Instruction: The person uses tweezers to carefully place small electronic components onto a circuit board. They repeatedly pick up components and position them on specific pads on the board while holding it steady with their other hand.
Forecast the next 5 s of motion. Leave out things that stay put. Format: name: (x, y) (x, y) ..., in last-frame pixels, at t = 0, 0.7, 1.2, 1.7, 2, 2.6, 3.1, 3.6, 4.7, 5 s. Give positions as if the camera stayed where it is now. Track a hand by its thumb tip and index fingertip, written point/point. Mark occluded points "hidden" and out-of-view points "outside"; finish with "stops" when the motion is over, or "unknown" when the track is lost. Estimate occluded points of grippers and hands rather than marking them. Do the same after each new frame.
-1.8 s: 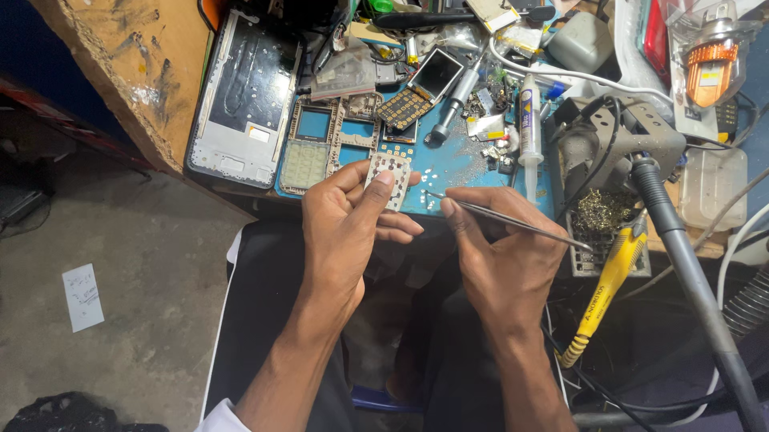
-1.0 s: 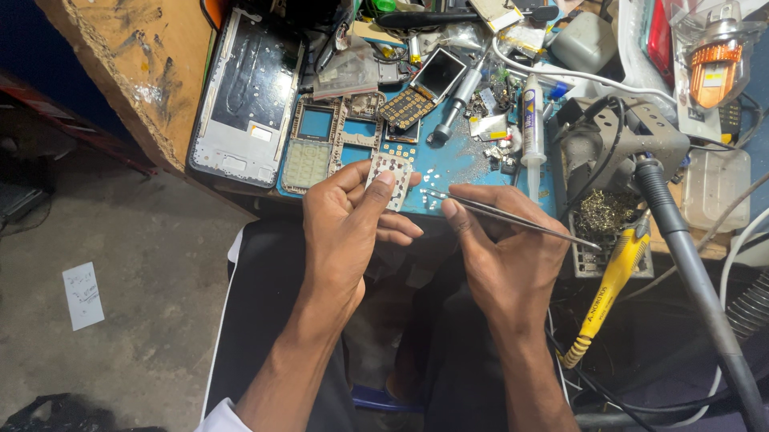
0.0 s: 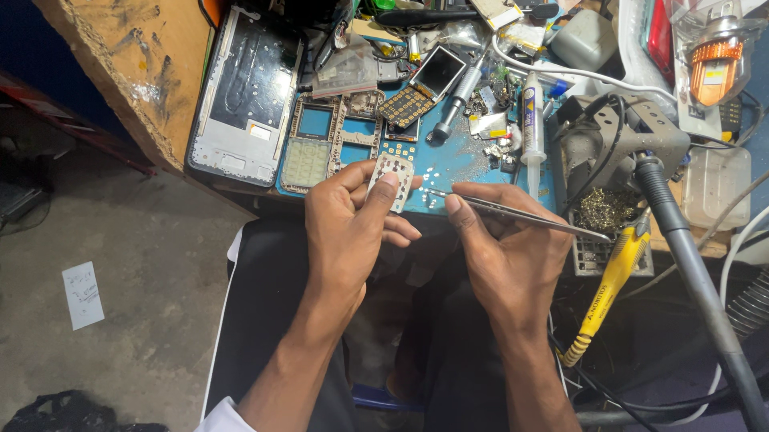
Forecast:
white perforated keypad board: (390, 182) (396, 189) (397, 189) (397, 191) (398, 192) (398, 193) (392, 188) (389, 186) (420, 209) (417, 203)
metal tweezers: (515, 214) (518, 214) (520, 214) (519, 213) (520, 212) (521, 207) (525, 205) (536, 207) stops
left hand: (393, 173)/(407, 168) (402, 176)/(410, 173) (404, 178)/(411, 173) (404, 176)/(413, 173) (404, 177)/(413, 173) (403, 179)/(414, 176) (395, 176)/(410, 174) (392, 173)/(408, 173) (422, 196)/(440, 197) (425, 193)/(439, 185)
right hand: (450, 197)/(462, 184) (450, 197)/(460, 184) (453, 199)/(462, 185) (451, 197)/(460, 185) (451, 198)/(462, 187) (452, 196)/(460, 186) (453, 192)/(459, 183) (462, 193)/(470, 186) (472, 190)/(476, 180) (472, 192)/(473, 182)

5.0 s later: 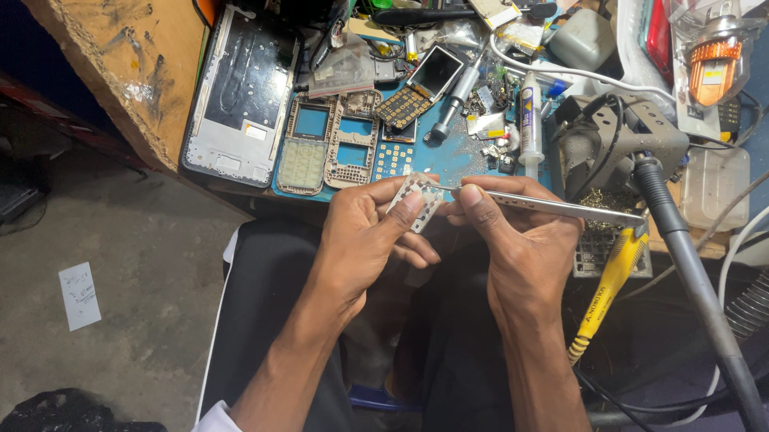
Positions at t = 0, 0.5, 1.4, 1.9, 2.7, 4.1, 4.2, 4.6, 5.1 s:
metal tweezers: (538, 204) (535, 205) (536, 207) (534, 210) (531, 213) (519, 222) stops
left hand: (422, 193)/(436, 185) (424, 195)/(432, 196) (423, 196)/(435, 192) (419, 191)/(434, 191) (418, 192)/(434, 191) (418, 193)/(438, 200) stops
right hand: (469, 192)/(470, 182) (464, 193)/(467, 184) (461, 194)/(465, 181) (459, 194)/(466, 181) (455, 194)/(463, 179) (444, 194)/(455, 178) stops

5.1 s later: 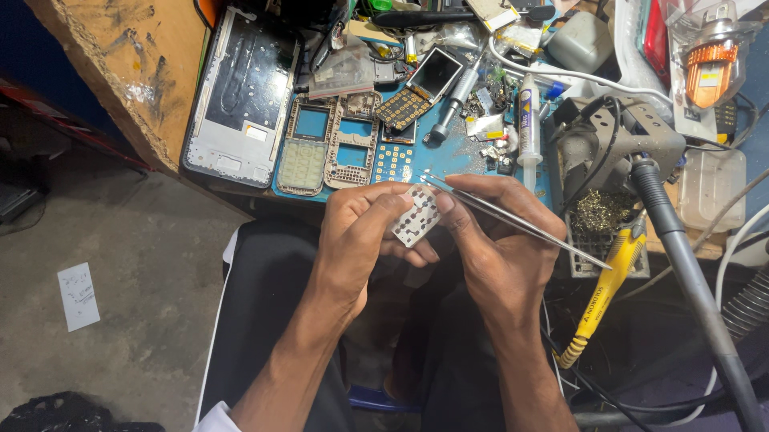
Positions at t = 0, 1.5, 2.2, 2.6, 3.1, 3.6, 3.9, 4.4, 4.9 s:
white perforated keypad board: (416, 216) (424, 217) (417, 196) (418, 195) (418, 194) (419, 195) (419, 196) (421, 197) (429, 205)
left hand: (406, 195)/(433, 199) (422, 201)/(430, 195) (403, 187)/(418, 174) (403, 188)/(420, 174) (401, 185)/(420, 174) (403, 185)/(422, 175) (403, 186)/(422, 175) (406, 187)/(424, 177) (416, 192)/(434, 182)
right hand: (442, 197)/(451, 181) (451, 194)/(463, 178) (441, 203)/(446, 188) (441, 202)/(446, 187) (445, 202)/(452, 186) (445, 203)/(449, 187) (447, 204)/(453, 188) (445, 203)/(449, 187) (470, 191)/(482, 173)

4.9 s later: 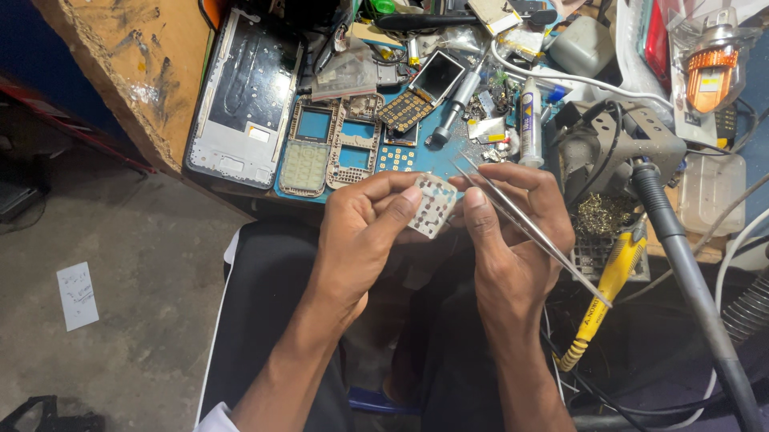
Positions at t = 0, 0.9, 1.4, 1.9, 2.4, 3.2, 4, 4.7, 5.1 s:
white perforated keypad board: (430, 205) (422, 219) (419, 217) (420, 220) (421, 220) (419, 220) (419, 220) (423, 215) (423, 215)
metal tweezers: (533, 232) (521, 237) stops
left hand: (418, 192)/(435, 182) (416, 197)/(414, 202) (399, 184)/(415, 197) (415, 200)/(416, 201) (415, 203)/(417, 199) (414, 203)/(419, 203) (408, 196)/(418, 198) (414, 194)/(416, 195) (416, 194)/(418, 185)
right hand: (472, 192)/(484, 173) (447, 203)/(461, 192) (446, 201)/(460, 191) (443, 202)/(456, 194) (446, 201)/(460, 191) (444, 203)/(457, 193) (444, 201)/(455, 193) (455, 196)/(468, 181) (448, 201)/(461, 190)

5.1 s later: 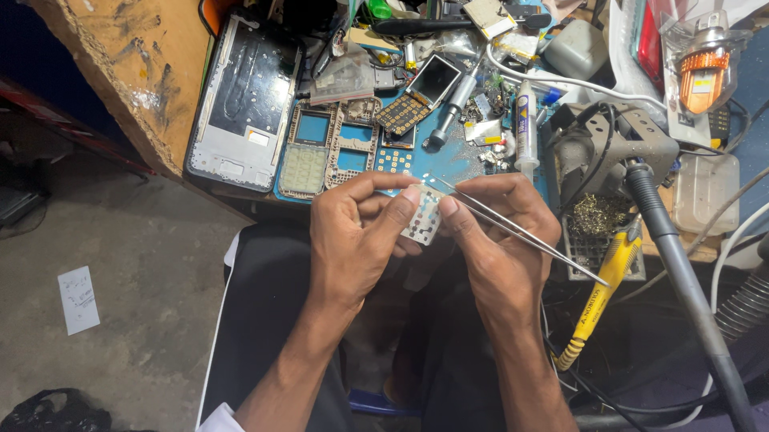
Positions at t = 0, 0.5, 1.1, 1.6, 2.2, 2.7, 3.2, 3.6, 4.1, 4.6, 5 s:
white perforated keypad board: (423, 215) (419, 215) (418, 215) (423, 209) (384, 183) stops
metal tweezers: (521, 232) (517, 234) (517, 233) (525, 232) (540, 235) (517, 234) (505, 229) stops
left hand: (415, 194)/(417, 185) (422, 201)/(402, 176) (415, 203)/(395, 168) (430, 204)/(426, 184) (387, 181)/(389, 166) stops
right hand: (447, 201)/(461, 190) (441, 204)/(455, 194) (440, 205)/(454, 196) (450, 198)/(465, 187) (466, 191)/(482, 183) (451, 200)/(465, 186) (443, 208)/(450, 196) stops

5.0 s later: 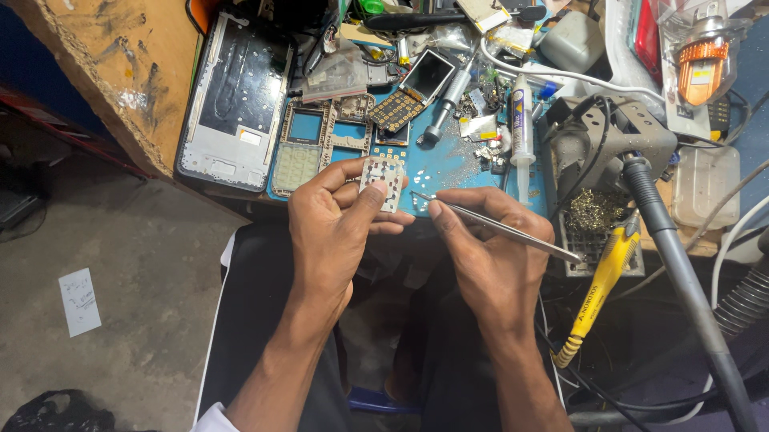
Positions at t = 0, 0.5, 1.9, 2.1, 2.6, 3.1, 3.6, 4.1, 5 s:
white perforated keypad board: (381, 184) (383, 183) (398, 200) stops
metal tweezers: (496, 226) (524, 222) (515, 219) stops
left hand: (385, 179)/(387, 165) (388, 180)/(392, 166) (405, 198)/(414, 185) (401, 194)/(413, 186) (399, 192)/(415, 189) (405, 195)/(411, 190) (401, 189)/(410, 190) (405, 191)/(412, 190) (400, 183)/(414, 189)
right hand: (436, 205)/(443, 193) (455, 198)/(461, 188) (448, 206)/(453, 192) stops

